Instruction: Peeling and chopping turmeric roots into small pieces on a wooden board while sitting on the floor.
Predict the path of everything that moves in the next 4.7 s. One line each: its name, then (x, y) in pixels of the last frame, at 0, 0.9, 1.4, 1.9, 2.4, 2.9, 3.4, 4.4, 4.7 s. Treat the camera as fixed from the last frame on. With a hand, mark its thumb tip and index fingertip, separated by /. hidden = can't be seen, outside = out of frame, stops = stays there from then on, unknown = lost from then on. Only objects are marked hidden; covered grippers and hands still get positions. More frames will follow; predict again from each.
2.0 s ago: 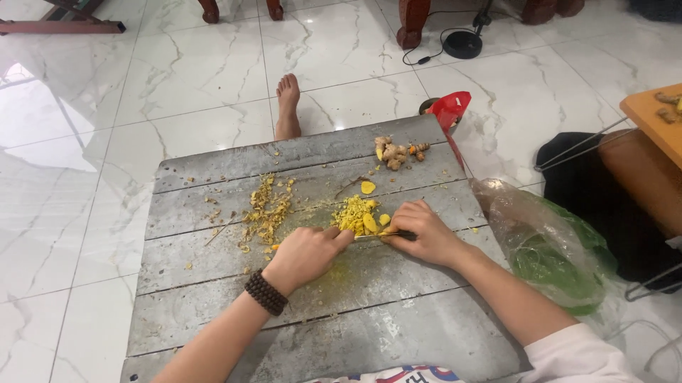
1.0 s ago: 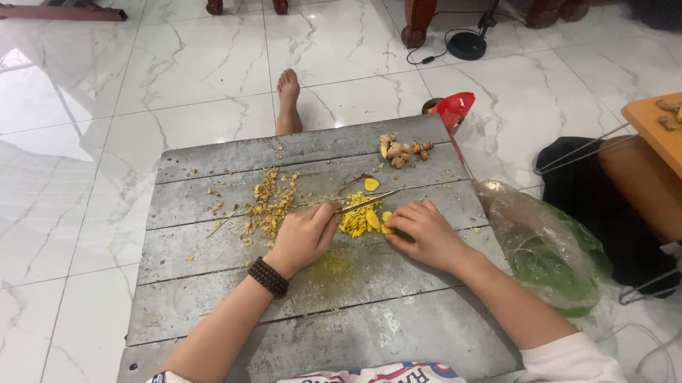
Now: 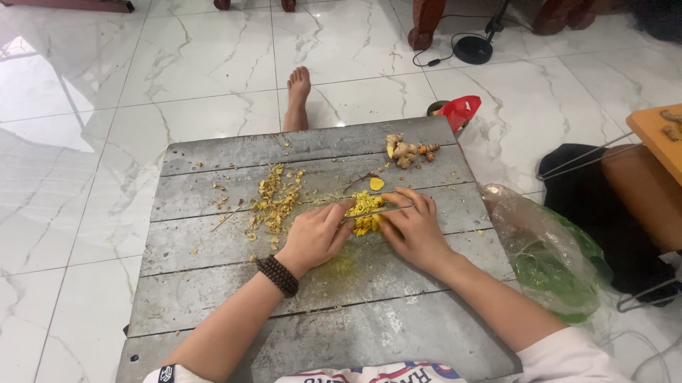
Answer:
small kitchen knife: (362, 215) (363, 218) (362, 218) (362, 220) (355, 208) (367, 246) (379, 239) stops
stack of yellow turmeric slices: (378, 221) (379, 224) (378, 225) (378, 226) (400, 212) stops
left hand: (352, 222)/(352, 203) (350, 223)/(351, 206) (351, 222)/(352, 206) (351, 224)/(352, 208) (343, 220)/(347, 208) (353, 270)/(354, 248) (357, 272)/(375, 232) (363, 269)/(375, 230) (365, 271)/(376, 233)
right hand: (380, 223)/(380, 216) (388, 220)/(389, 216) (388, 228)/(389, 221) (396, 219)/(390, 212) (389, 244)/(390, 229) (404, 232)/(395, 221) (405, 232)/(397, 225) (395, 238)/(394, 223) (396, 239)/(394, 221)

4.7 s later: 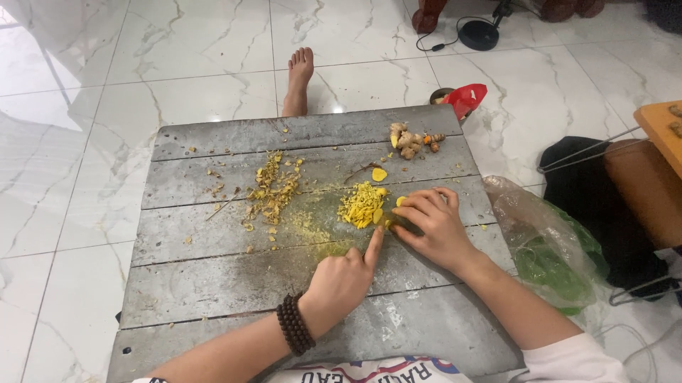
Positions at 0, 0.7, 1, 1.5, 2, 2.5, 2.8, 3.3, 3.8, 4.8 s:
right hand: (396, 230)/(394, 212) (406, 227)/(397, 217) (398, 226)/(395, 213) (400, 228)/(394, 216) (391, 227)/(394, 223) (401, 221)/(394, 208) (402, 227)/(395, 217) (396, 227)/(396, 218) (393, 228)/(393, 226) (393, 231)/(394, 230)

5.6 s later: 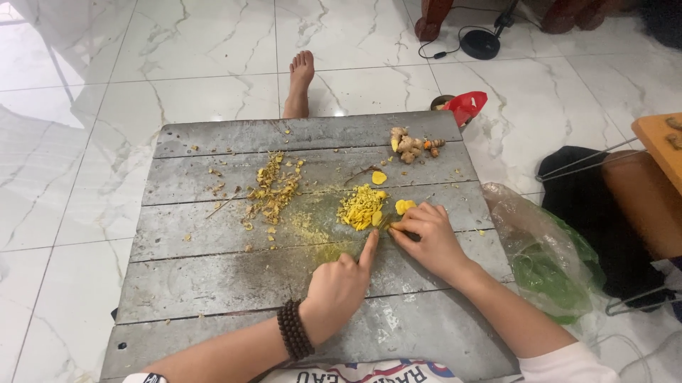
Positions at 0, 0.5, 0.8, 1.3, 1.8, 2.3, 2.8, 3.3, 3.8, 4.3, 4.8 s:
small kitchen knife: (378, 231) (384, 232) (387, 230) (379, 229) (382, 231) (384, 233) (381, 228) (387, 231) (372, 237) (361, 233) (346, 205)
left hand: (356, 268)/(370, 227) (359, 270)/(377, 230) (362, 268)/(379, 230) (356, 265)/(373, 224) (359, 266)/(375, 226) (358, 267)/(378, 230) (353, 264)/(371, 223) (356, 265)/(376, 227) (344, 277)/(367, 234) (329, 267)/(354, 223) (311, 249)/(336, 194)
right hand: (393, 235)/(392, 230) (395, 234)/(395, 233) (396, 234)/(397, 235) (399, 242)/(395, 233) (399, 245)/(393, 235) (402, 238)/(393, 221) (396, 244)/(390, 234) (397, 243)/(392, 239) (396, 245)/(390, 235) (400, 233)/(396, 220) (377, 223)/(372, 208)

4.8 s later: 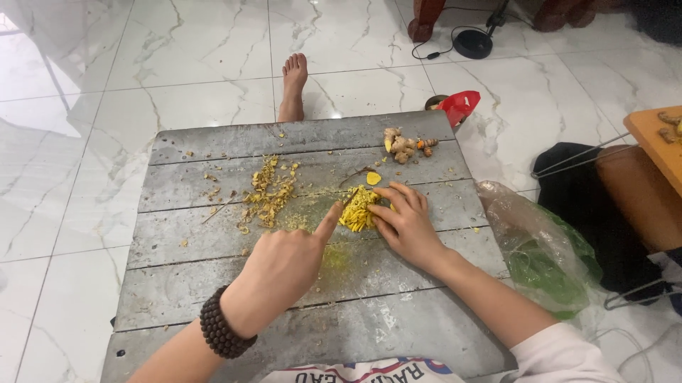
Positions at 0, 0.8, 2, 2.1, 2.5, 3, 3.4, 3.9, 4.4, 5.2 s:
small kitchen knife: (343, 204) (340, 229) (338, 234) (340, 234) (359, 231) (347, 218) (355, 214) (354, 226) (369, 233) (365, 223)
left hand: (309, 249)/(333, 193) (308, 260)/(328, 215) (307, 257)/(311, 243) (312, 262)/(327, 222) (332, 264)/(354, 223) (316, 259)/(343, 209) (320, 238)/(349, 212) (328, 267)/(349, 220) (345, 270)/(363, 227) (333, 265)/(358, 216)
right hand: (374, 222)/(369, 208) (385, 219)/(381, 213) (373, 228)/(375, 223) (378, 228)/(378, 223) (387, 232)/(383, 223) (385, 231)/(379, 223) (385, 230)/(381, 228) (384, 233)/(381, 224) (388, 230)/(387, 227) (393, 237)/(386, 227)

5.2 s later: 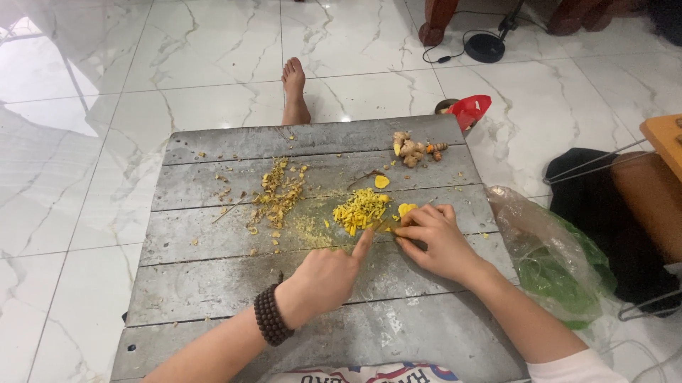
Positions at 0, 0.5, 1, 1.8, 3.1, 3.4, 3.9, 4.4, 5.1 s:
small kitchen knife: (373, 229) (382, 238) (385, 237) (384, 234) (379, 230) (374, 228) (380, 232) stops
left hand: (341, 271)/(366, 223) (351, 276)/(374, 233) (356, 274)/(378, 235) (355, 276)/(376, 230) (351, 275)/(370, 227) (352, 273)/(367, 225) (352, 277)/(372, 227) stops

